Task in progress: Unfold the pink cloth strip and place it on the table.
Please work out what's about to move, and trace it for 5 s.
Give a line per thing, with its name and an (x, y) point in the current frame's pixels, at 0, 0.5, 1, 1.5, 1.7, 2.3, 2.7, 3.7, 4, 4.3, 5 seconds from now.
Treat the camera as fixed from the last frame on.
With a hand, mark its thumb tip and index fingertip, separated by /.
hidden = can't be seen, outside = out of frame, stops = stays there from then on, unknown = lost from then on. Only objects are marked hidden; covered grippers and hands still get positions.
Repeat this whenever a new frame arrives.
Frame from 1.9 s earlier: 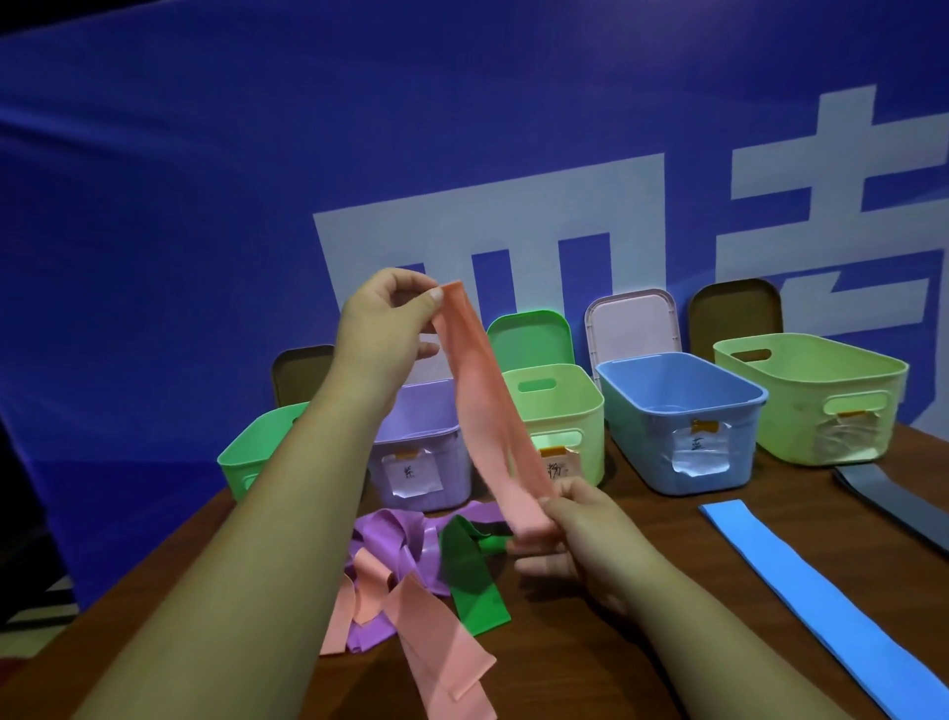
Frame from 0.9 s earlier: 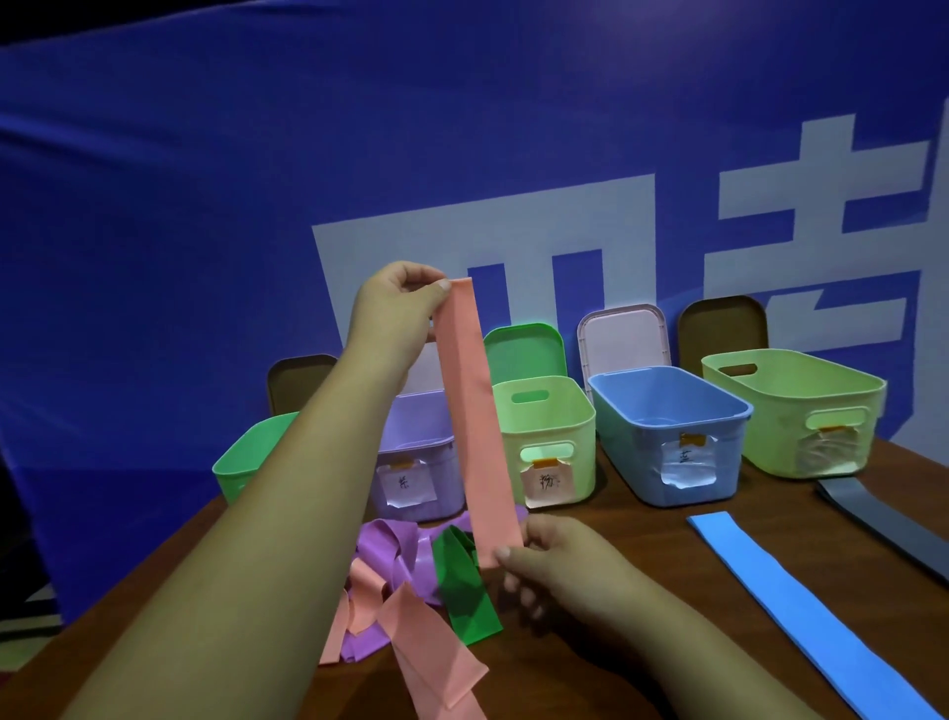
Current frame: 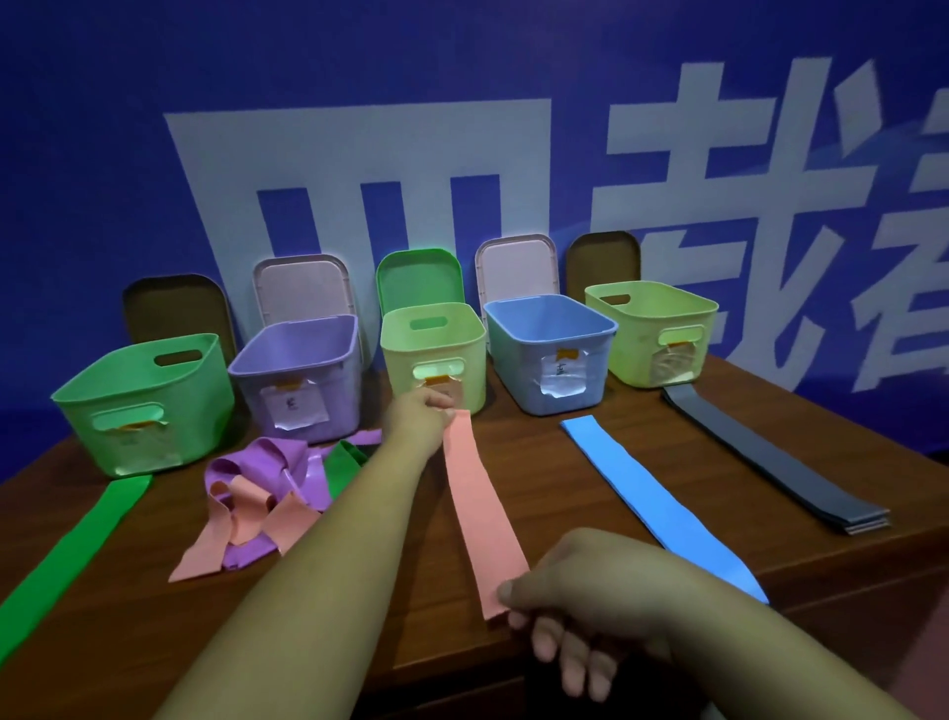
pink cloth strip: (291, 523) (291, 523) (291, 523) (291, 523) (291, 523) (291, 523) (291, 523) (390, 412) (397, 420) (395, 433) (403, 439)
purple cloth strip: (344, 444) (344, 444) (344, 444) (377, 412) (361, 394) (300, 380) hidden hidden hidden hidden hidden
left hand: (449, 412)/(451, 405) (448, 426)/(449, 415) (393, 415)/(397, 405) (384, 419)/(379, 401) (376, 398)/(365, 374) (322, 375)/(276, 343) (387, 449)/(399, 439) (382, 399)/(388, 394) (381, 403)/(385, 400) (408, 417)/(409, 414) (414, 440)/(426, 426)
right hand: (498, 591)/(517, 631) (505, 579)/(537, 634) (499, 469)/(512, 495) (454, 414)/(465, 440) (457, 417)/(465, 442) (454, 421)/(458, 447) (451, 424)/(456, 448) (445, 414)/(442, 436) (446, 411)/(442, 435) (429, 425)/(420, 441) (430, 428)/(430, 449)

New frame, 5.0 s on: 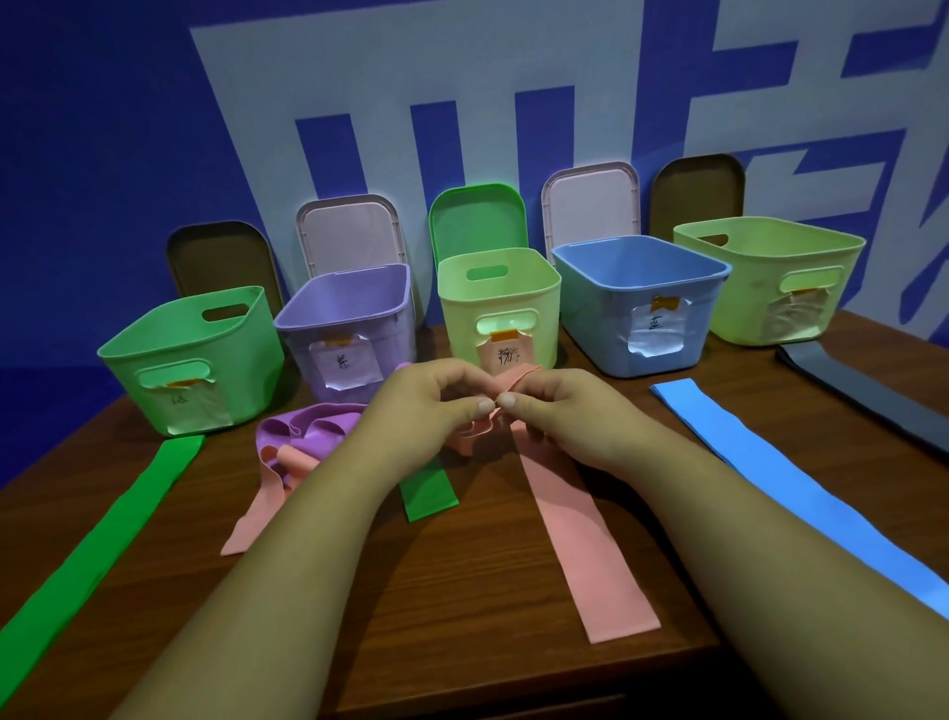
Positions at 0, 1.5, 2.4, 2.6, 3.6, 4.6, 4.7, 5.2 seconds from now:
pink cloth strip: (489, 408) (490, 403) (502, 380) (504, 379) (504, 357) (484, 488) (485, 491) (489, 447)
left hand: (485, 405)/(499, 389) (458, 368)/(467, 368) (482, 388)/(473, 352) (481, 382)/(471, 342) (459, 381)/(432, 348) (501, 454)/(518, 429) (505, 467)/(516, 439) (490, 373)/(491, 360)
right hand: (504, 391)/(503, 416) (525, 410)/(522, 429) (496, 373)/(495, 404) (506, 385)/(498, 401) (558, 353)/(562, 348) (574, 395)/(537, 389) (573, 394)/(536, 390) (543, 385)/(529, 385)

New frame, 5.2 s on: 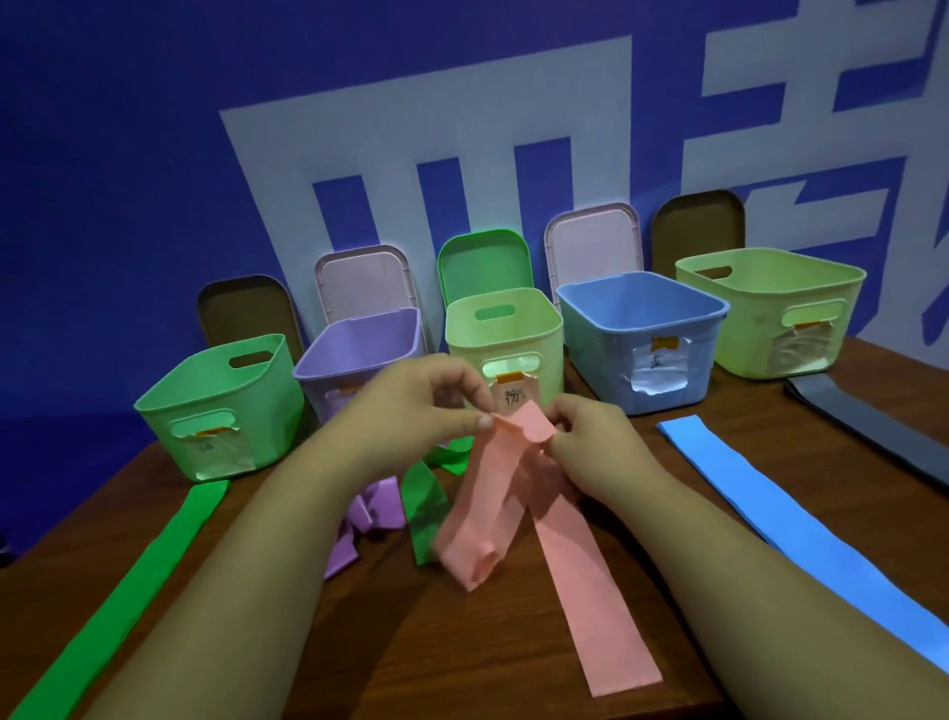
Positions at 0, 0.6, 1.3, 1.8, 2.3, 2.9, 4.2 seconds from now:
pink cloth strip: (492, 493) (499, 372) (481, 367) (502, 367) (499, 373) (536, 465) (571, 550)
left hand: (489, 422)/(489, 410) (467, 232)/(465, 227) (433, 213)/(433, 204) (439, 215)/(449, 194) (439, 228)/(441, 204) (484, 321)/(485, 305) (530, 425)/(530, 423)
right hand: (545, 428)/(531, 428) (521, 392)/(491, 411) (503, 439)/(484, 443) (539, 505)/(529, 474) (538, 521)/(539, 479) (567, 604)/(571, 546) (584, 635)/(583, 564)

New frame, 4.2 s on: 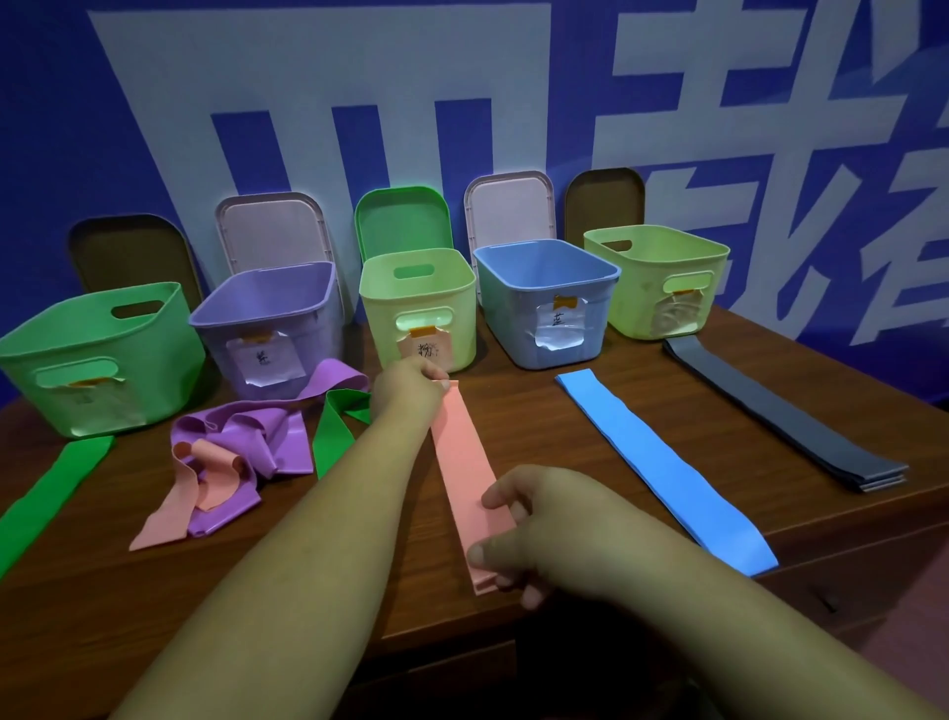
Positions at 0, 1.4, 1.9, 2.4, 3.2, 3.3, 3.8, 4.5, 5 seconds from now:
pink cloth strip: (193, 485) (193, 485) (193, 485) (193, 485) (162, 490) (150, 493) (159, 463) (181, 455) (237, 462)
left hand: (442, 378)/(443, 377) (435, 380)/(437, 378) (416, 383)/(434, 366) (402, 377)/(423, 372) (223, 469)/(209, 457) (214, 457)/(202, 457) (196, 435)/(199, 456) (233, 432)/(245, 424) (284, 411)/(302, 417)
right hand: (471, 546)/(477, 491) (487, 532)/(481, 506) (476, 527)/(483, 505) (453, 430)/(452, 447) (244, 489)/(259, 494) (238, 490)/(257, 492) (224, 470)/(258, 479) (234, 440)/(242, 425) (296, 431)/(287, 452)

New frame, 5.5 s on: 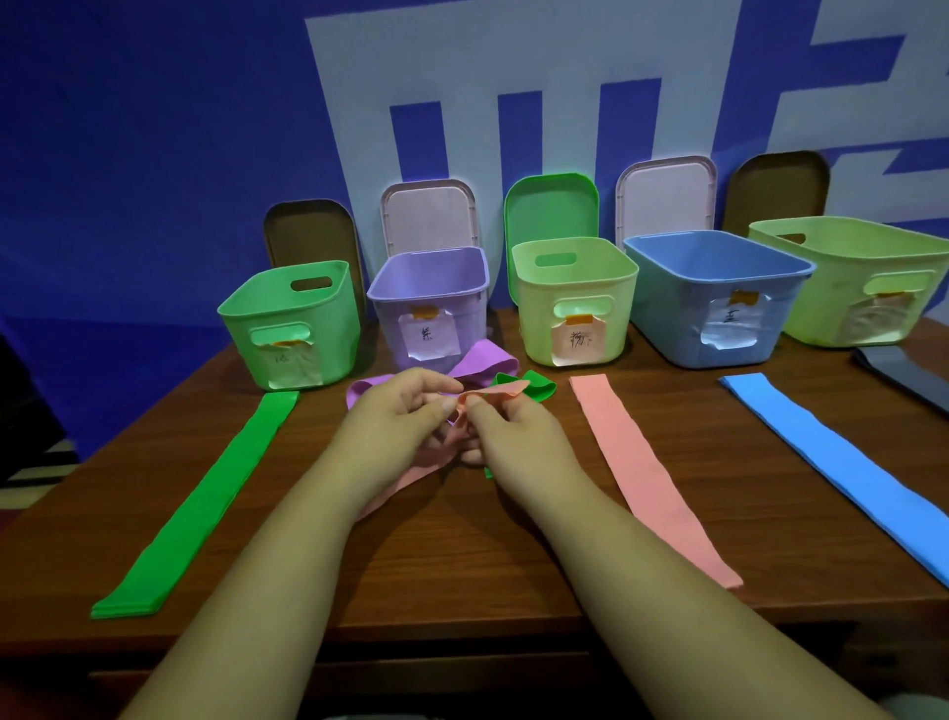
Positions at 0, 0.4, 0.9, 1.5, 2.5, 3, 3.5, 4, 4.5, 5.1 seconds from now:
pink cloth strip: (448, 438) (440, 443) (439, 442) (435, 446) (458, 391) (468, 366) (507, 358) (555, 415) (574, 418) (612, 292)
left hand: (449, 404)/(465, 392) (445, 401)/(462, 396) (442, 394)/(457, 394) (449, 399)/(461, 397) (427, 345)/(434, 356) (414, 280)/(416, 296) (484, 381)/(436, 370) (548, 388)/(530, 372) (579, 382)/(569, 346) (586, 152)/(579, 138)
right hand: (472, 397)/(458, 408) (469, 387)/(457, 416) (470, 396)/(459, 417) (472, 397)/(458, 420) (460, 389)/(490, 425) (499, 407)/(494, 394) (624, 309)/(619, 285) (602, 276)/(591, 271) (612, 267)/(598, 265) (590, 296)/(570, 298)

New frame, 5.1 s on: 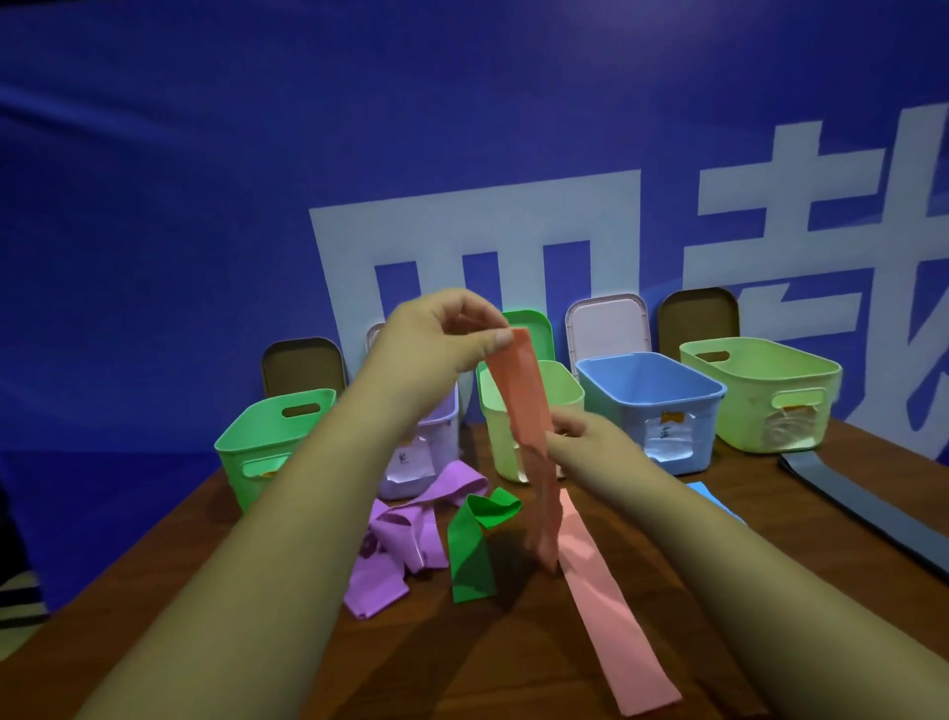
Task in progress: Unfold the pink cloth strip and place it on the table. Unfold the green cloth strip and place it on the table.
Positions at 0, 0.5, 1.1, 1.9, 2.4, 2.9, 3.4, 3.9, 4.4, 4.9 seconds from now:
pink cloth strip: (532, 442) (541, 397) (551, 401) (558, 488) (593, 579) (594, 589) (599, 594) (600, 594) (601, 595) (605, 603)
purple cloth strip: (452, 482) (452, 482) (452, 482) (452, 482) (452, 482) (452, 482) (452, 482) (452, 482) (452, 482) (471, 479)
left hand: (508, 338)/(502, 329) (508, 250)/(503, 246) (508, 257)/(504, 265) (501, 360)/(504, 356) (544, 466)/(544, 464) (555, 478)/(551, 476) (552, 480)/(548, 477) (554, 481)/(550, 481) (549, 481)/(551, 474) (484, 475)/(477, 469)
right hand: (529, 433)/(513, 436) (546, 447)/(525, 472) (554, 516)/(543, 522) (602, 610)/(602, 585) (619, 681)/(629, 590) (620, 669)/(628, 595) (625, 675)/(628, 602) (628, 676)/(626, 608) (637, 628)/(650, 649) (568, 526)/(586, 549)

